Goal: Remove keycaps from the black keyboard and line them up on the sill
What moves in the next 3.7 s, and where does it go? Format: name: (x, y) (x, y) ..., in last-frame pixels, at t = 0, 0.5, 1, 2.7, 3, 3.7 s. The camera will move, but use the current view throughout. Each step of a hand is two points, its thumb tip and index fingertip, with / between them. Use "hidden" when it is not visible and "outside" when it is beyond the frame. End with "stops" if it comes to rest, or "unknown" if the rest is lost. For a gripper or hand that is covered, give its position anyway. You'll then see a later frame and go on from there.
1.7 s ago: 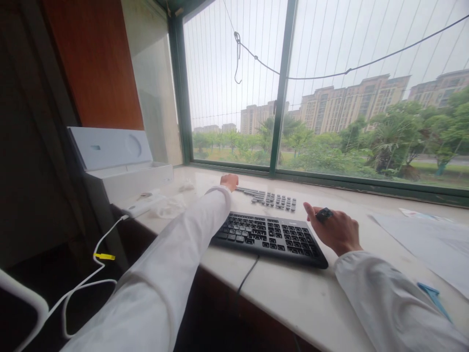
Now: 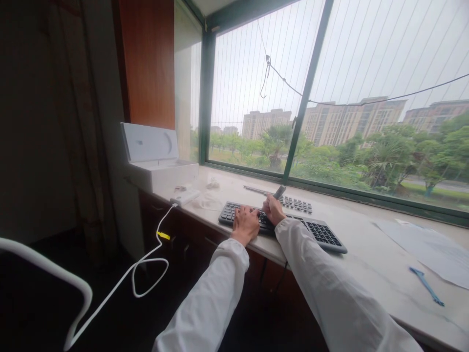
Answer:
dark-handled prying tool: (278, 194) (279, 194) (278, 195) (266, 197) (262, 201) (262, 199)
left hand: (258, 215)/(259, 215) (257, 216)/(260, 215) (258, 215)/(260, 215) (248, 206)/(250, 205) stops
right hand: (266, 190)/(272, 201) (267, 187)/(272, 199) (268, 188)/(271, 200) (257, 199)/(260, 203) (252, 207)/(252, 205) (254, 204)/(254, 206)

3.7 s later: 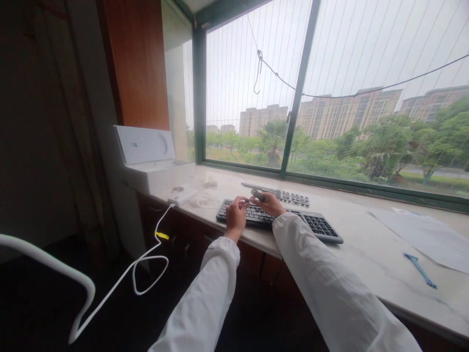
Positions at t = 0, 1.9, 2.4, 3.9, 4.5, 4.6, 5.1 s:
dark-handled prying tool: (258, 196) (258, 196) (258, 196) (257, 196) (323, 203) (337, 211) (326, 210)
left hand: (248, 203)/(248, 201) (249, 204)/(248, 201) (248, 205)/(247, 203) (248, 204)/(247, 201) (251, 204)/(249, 202) (254, 205)/(253, 203) (256, 194)/(256, 192)
right hand: (251, 200)/(251, 202) (249, 202)/(248, 205) (250, 203)/(247, 206) (249, 201)/(252, 206) (325, 206)/(322, 207) (338, 212)/(333, 213) (330, 213)/(327, 215)

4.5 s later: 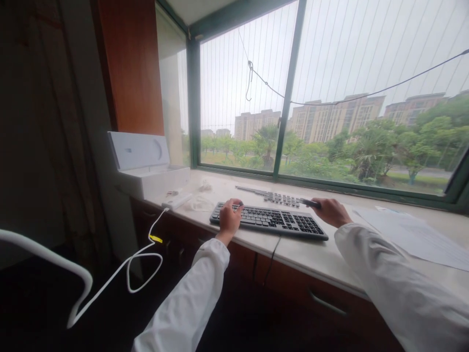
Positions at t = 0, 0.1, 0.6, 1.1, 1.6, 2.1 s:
dark-handled prying tool: (311, 203) (323, 210) (314, 210) stops
left hand: (243, 206)/(241, 204) (246, 207)/(245, 205) (249, 196)/(249, 195) (253, 193)/(253, 191) (254, 193)/(255, 188) (264, 187)/(261, 186)
right hand: (312, 206)/(310, 207) (324, 211)/(320, 212) (317, 212)/(315, 214) stops

